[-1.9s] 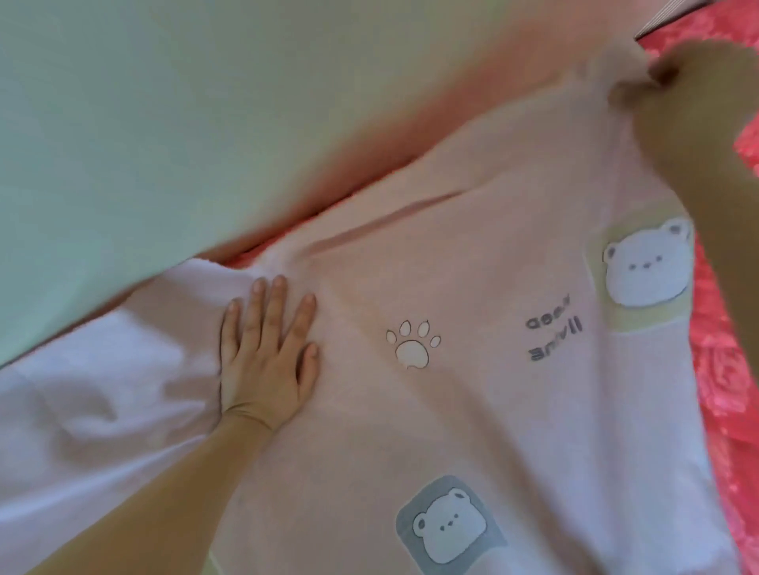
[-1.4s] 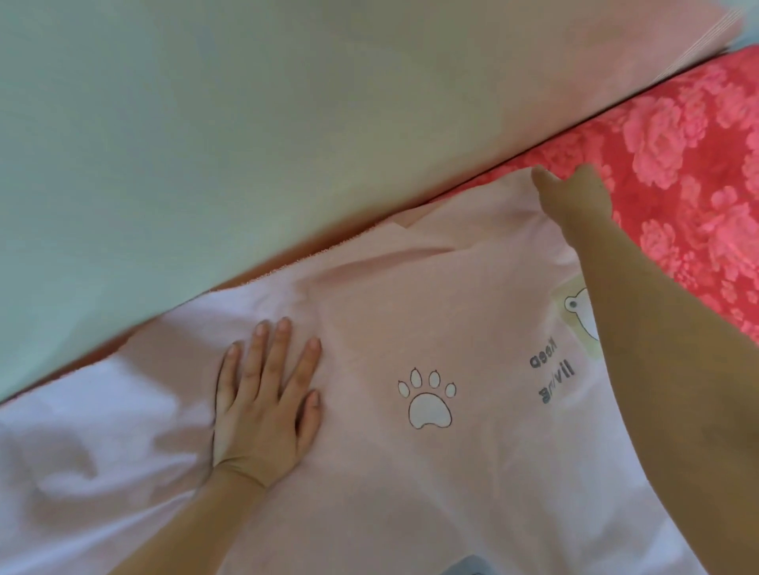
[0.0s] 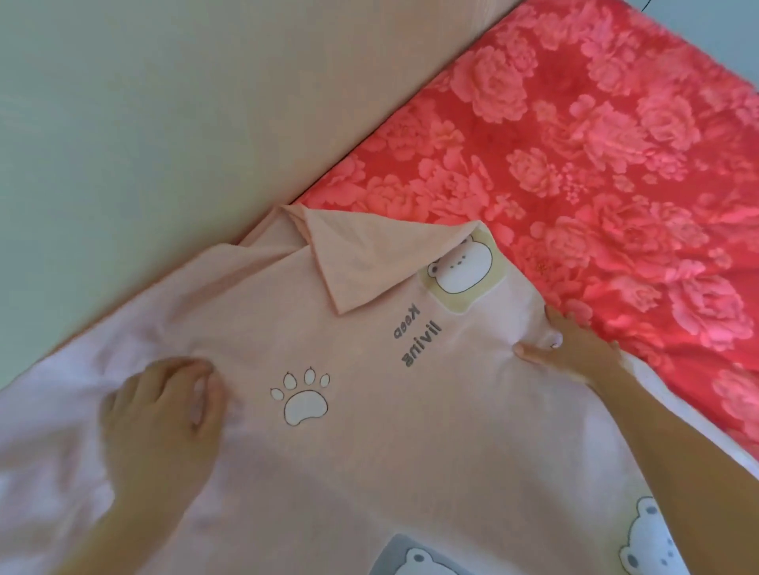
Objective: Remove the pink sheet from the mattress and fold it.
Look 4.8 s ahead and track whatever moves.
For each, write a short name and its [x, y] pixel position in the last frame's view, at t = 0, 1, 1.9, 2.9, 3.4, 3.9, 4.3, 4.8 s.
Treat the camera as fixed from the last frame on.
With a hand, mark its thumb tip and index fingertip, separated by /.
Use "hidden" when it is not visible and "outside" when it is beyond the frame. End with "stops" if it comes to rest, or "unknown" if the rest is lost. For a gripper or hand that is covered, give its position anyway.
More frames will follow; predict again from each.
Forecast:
pink bear-print sheet: [356, 439] [383, 390] [404, 398] [429, 358] [418, 350] [467, 358] [433, 394] [446, 385]
left hand: [217, 373]/[203, 357] [372, 137]/[349, 133] [404, 216]/[410, 211] [394, 226]/[394, 202] [372, 108]/[364, 110] [417, 297]/[417, 271] [406, 286]/[392, 248] [401, 283]/[395, 249]
right hand: [510, 346]/[544, 302] [510, 338]/[550, 297] [509, 341]/[550, 298] [548, 274]/[572, 254] [546, 275]/[570, 253] [546, 273]/[572, 251] [587, 275]/[597, 300] [637, 314]/[637, 308]

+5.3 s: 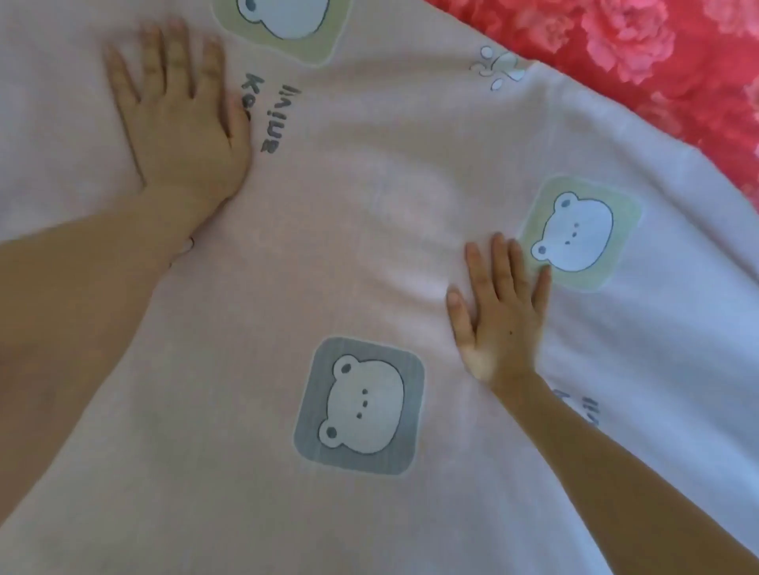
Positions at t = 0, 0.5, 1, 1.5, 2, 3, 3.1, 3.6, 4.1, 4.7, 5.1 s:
pink bear-print sheet: [379, 308] [368, 490] outside outside outside hidden hidden hidden hidden hidden outside
left hand: [236, 100]/[209, 39] [268, 517]/[258, 449] outside outside outside unknown
right hand: [454, 285]/[468, 247] [457, 359]/[488, 315] outside outside outside unknown

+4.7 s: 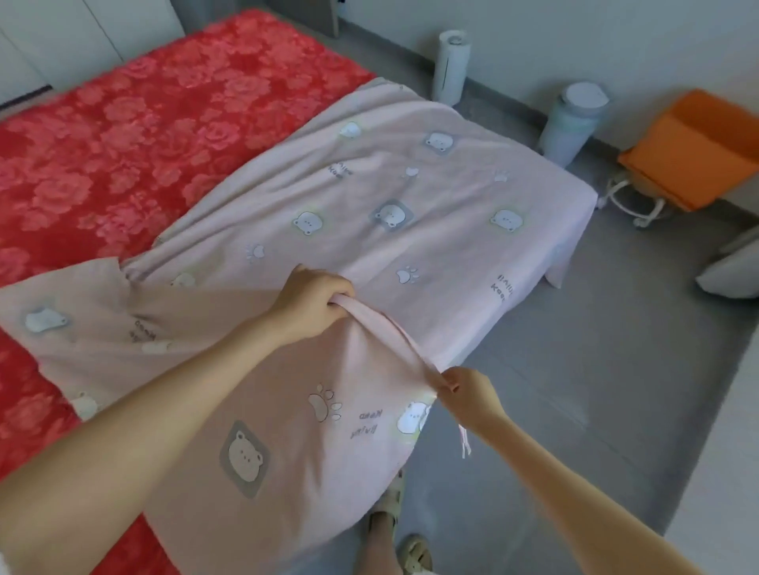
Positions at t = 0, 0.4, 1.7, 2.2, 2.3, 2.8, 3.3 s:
pink bear-print sheet: [332, 285] [386, 239] [522, 150] [551, 142] [562, 138] [584, 133] [546, 119]
left hand: [343, 297]/[343, 304] [386, 270]/[372, 251] [507, 136]/[506, 125] [542, 101]/[529, 102] [564, 94]/[553, 91] [611, 124]/[593, 129] [568, 108]/[558, 112]
right hand: [444, 386]/[442, 396] [543, 276]/[529, 275] [697, 204]/[686, 210] [667, 204]/[657, 207] [682, 202]/[673, 208] [614, 159]/[616, 148] [608, 129]/[609, 133]

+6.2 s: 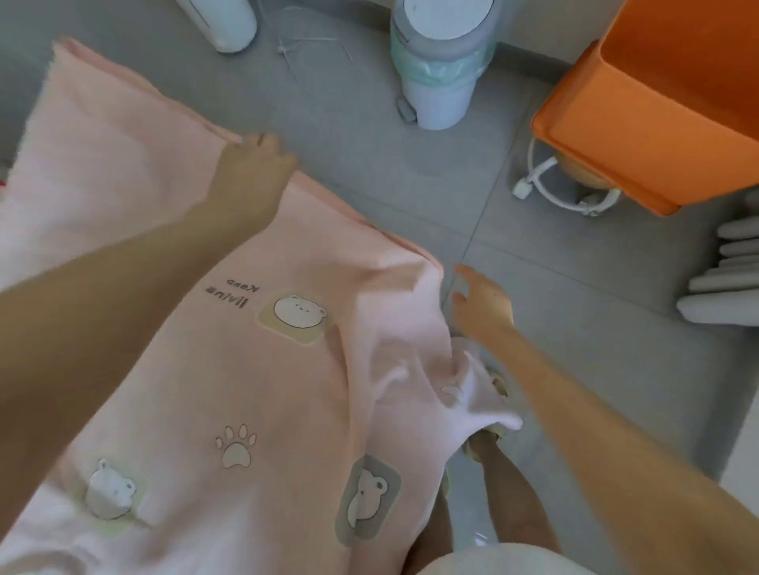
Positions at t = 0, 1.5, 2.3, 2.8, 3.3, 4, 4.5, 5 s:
pink bear-print sheet: [237, 356] [373, 372] [411, 395] [401, 366] [411, 373] [211, 539] [110, 570] [126, 574]
left hand: [271, 176]/[280, 157] [421, 278]/[406, 266] [471, 366]/[469, 355] [426, 332]/[431, 333] [454, 325]/[444, 322] [221, 398]/[227, 399] [235, 502]/[238, 488] [241, 428]/[248, 423]
right hand: [460, 292]/[459, 264] [534, 373]/[535, 390] [496, 398]/[484, 410] [470, 359]/[455, 370] [465, 369]/[468, 370] [407, 521]/[418, 539] [376, 555]/[377, 521] [378, 570]/[359, 468]

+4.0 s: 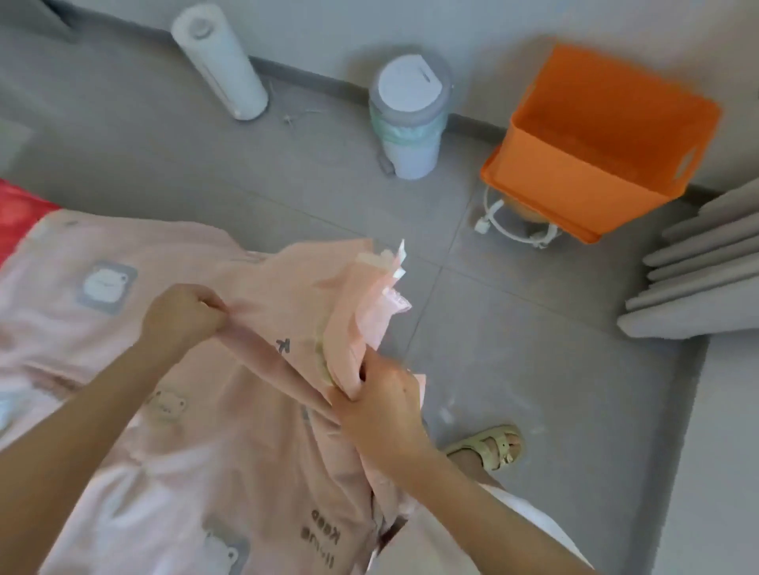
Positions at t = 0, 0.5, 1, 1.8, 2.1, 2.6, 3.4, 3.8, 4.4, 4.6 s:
pink bear-print sheet: [213, 391] [124, 468] [133, 480] [137, 493] [66, 545] outside [5, 563] [48, 440] [74, 472] [103, 457]
left hand: [225, 324]/[230, 322] [225, 426]/[227, 421] [234, 374]/[239, 374] [294, 442]/[288, 442] [228, 421]/[237, 437] [165, 409]/[184, 424] [276, 300]/[296, 319] [295, 282]/[294, 285] [277, 318]/[286, 319] [263, 336]/[263, 347]
right hand: [342, 382]/[345, 382] [332, 469]/[336, 450] [334, 488]/[324, 410] [310, 378]/[317, 395] [311, 350]/[312, 368] [158, 408]/[193, 417] [282, 287]/[234, 299] [301, 279]/[311, 263] [280, 278]/[305, 269] [276, 260]/[287, 250]

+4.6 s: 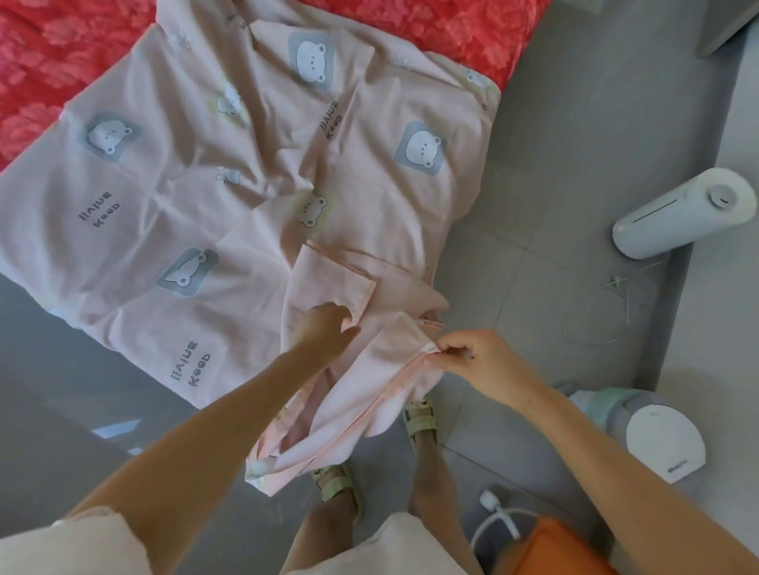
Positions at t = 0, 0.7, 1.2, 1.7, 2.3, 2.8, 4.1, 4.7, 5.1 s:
pink bear-print sheet: [255, 213] [300, 218] [197, 255] hidden outside hidden hidden hidden hidden
left hand: [358, 321]/[349, 316] [326, 285]/[328, 289] [102, 273]/[125, 240] unknown
right hand: [424, 358]/[434, 371] [408, 319]/[414, 326] [319, 378]/[341, 381] unknown

